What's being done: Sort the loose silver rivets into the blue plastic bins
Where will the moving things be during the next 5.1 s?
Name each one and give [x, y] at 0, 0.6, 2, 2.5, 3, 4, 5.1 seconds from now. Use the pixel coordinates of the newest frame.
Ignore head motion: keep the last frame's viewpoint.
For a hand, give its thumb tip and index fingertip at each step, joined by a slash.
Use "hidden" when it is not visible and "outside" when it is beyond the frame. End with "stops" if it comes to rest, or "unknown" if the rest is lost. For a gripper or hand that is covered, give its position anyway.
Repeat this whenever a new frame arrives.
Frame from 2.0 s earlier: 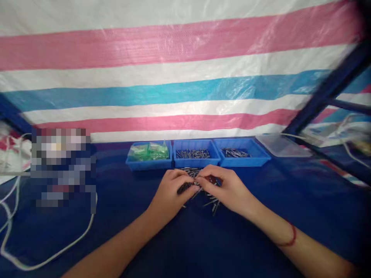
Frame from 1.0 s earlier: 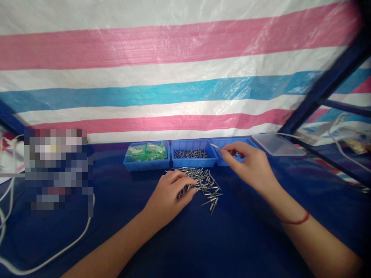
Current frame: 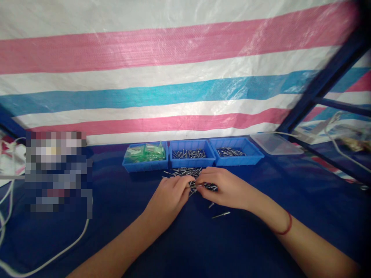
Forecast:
silver rivet: [194, 184] [188, 181] [204, 158] hidden hidden hidden hidden
silver rivet: hidden hidden hidden hidden hidden [192, 179] [220, 143]
left hand: [188, 189]/[195, 184] [187, 181]/[186, 181] [187, 182]/[189, 175] [220, 233]/[228, 215] [201, 204]/[203, 205] [189, 183]/[189, 173] [197, 196]/[204, 193]
right hand: [200, 189]/[199, 193] [190, 185]/[186, 189] [211, 159]/[209, 160] [231, 144]/[229, 140] [216, 154]/[212, 151] [194, 178]/[194, 180] [225, 147]/[223, 148]

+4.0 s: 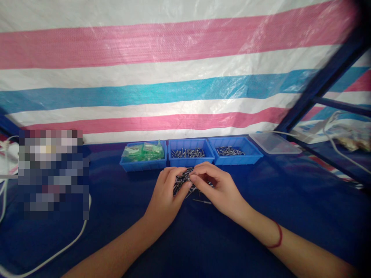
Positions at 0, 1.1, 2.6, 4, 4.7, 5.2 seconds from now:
silver rivet: [190, 178] [219, 142] hidden hidden hidden hidden
left hand: [187, 183]/[187, 172] [196, 196]/[202, 192] [189, 178]/[190, 178] [184, 185]/[186, 180] [184, 179]/[184, 181] [191, 183]/[191, 184]
right hand: [193, 178]/[193, 180] [224, 146]/[222, 147] [194, 184]/[192, 191] [233, 142]/[231, 136] [197, 178]/[194, 180] [199, 176]/[199, 181]

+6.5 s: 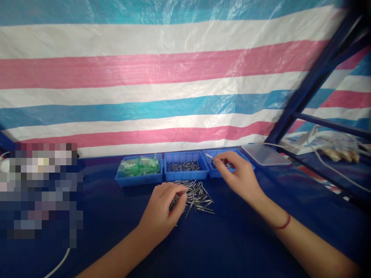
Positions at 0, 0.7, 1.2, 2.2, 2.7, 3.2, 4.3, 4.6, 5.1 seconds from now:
silver rivet: hidden hidden [188, 195] [190, 191] [197, 181] hidden hidden hidden hidden
left hand: [184, 197]/[188, 194] [186, 201]/[189, 204] [185, 194]/[185, 196] [184, 194]/[186, 193] [186, 197]/[188, 191] [193, 218]/[194, 219] [186, 195]/[185, 195] stops
right hand: [216, 162]/[214, 164] [196, 199]/[196, 208] [191, 197]/[191, 205] [192, 194]/[194, 194] [202, 179]/[202, 184] [220, 158]/[218, 157] [190, 197]/[192, 206] [190, 197]/[190, 204] [192, 194]/[192, 195]

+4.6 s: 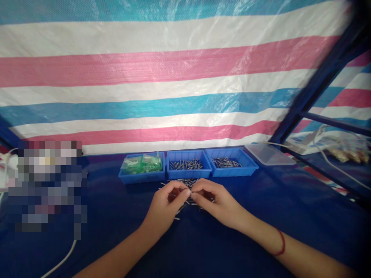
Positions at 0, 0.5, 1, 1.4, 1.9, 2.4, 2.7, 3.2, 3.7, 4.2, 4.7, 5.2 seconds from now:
silver rivet: hidden hidden hidden hidden hidden hidden hidden [190, 192] [192, 195] [192, 193] [209, 162] hidden
left hand: [188, 192]/[188, 193] [188, 192]/[189, 192] [182, 196]/[185, 196] [166, 224]/[164, 186] [182, 203]/[184, 191] [177, 193]/[182, 190] [177, 188]/[181, 185] [188, 196]/[189, 195] [191, 200]/[194, 201] [189, 198]/[189, 197] [166, 189]/[172, 185] [145, 199]/[149, 184]
right hand: [193, 194]/[193, 201] [195, 192]/[195, 193] [229, 153]/[227, 155] [209, 201]/[210, 192] [196, 204]/[190, 197] [196, 197]/[193, 197] [195, 198]/[191, 196] [194, 192]/[194, 196] [194, 194]/[196, 196] [195, 194]/[194, 195] [216, 166]/[212, 170] [218, 165]/[216, 160]

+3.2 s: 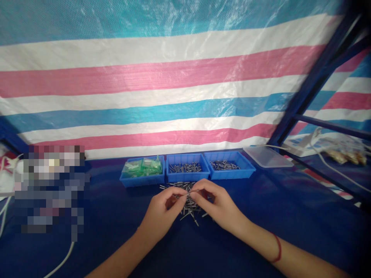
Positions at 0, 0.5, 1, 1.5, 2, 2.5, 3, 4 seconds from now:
silver rivet: [188, 194] [190, 196] [190, 195] [206, 165] hidden hidden hidden hidden
silver rivet: hidden [144, 206] [144, 206] [144, 206] [144, 206] [155, 199] [166, 198] [186, 200]
left hand: [186, 198]/[187, 197] [189, 202]/[192, 203] [187, 200]/[187, 199] [165, 191]/[170, 188] [145, 201]/[149, 187] [153, 198]/[154, 200] [167, 196]/[169, 200] [194, 210]/[193, 211]
right hand: [192, 194]/[192, 198] [192, 195]/[194, 198] [193, 196]/[192, 197] [213, 169]/[209, 172] [215, 168]/[213, 163] [204, 183]/[198, 178] [201, 186]/[194, 177] [192, 200]/[191, 203]

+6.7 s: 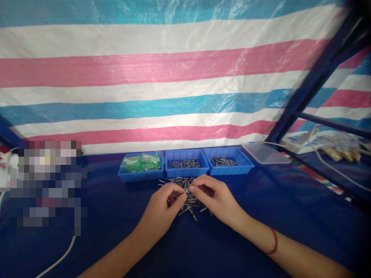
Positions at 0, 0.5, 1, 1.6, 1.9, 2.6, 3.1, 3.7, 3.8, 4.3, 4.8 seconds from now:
silver rivet: [188, 191] [188, 192] [186, 190] [219, 150] hidden hidden hidden hidden hidden hidden hidden
silver rivet: hidden hidden hidden hidden hidden [183, 187] [187, 191] [188, 192] [188, 192] [185, 191] [227, 150]
left hand: [185, 196]/[185, 197] [186, 197]/[189, 197] [182, 193]/[184, 195] [174, 191]/[177, 190] [179, 197]/[180, 194] [178, 188]/[179, 193] [185, 196]/[190, 200] [187, 197]/[189, 200] [186, 197]/[189, 200] [184, 194]/[185, 195] [174, 190]/[178, 185]
right hand: [192, 188]/[192, 193] [192, 190]/[191, 193] [193, 191]/[190, 192] [223, 156]/[222, 158] [223, 158]/[222, 155] [191, 192]/[187, 185] [190, 193]/[190, 193] [190, 192]/[190, 192] [190, 192]/[190, 192] [190, 193]/[190, 194] [230, 152]/[230, 154]

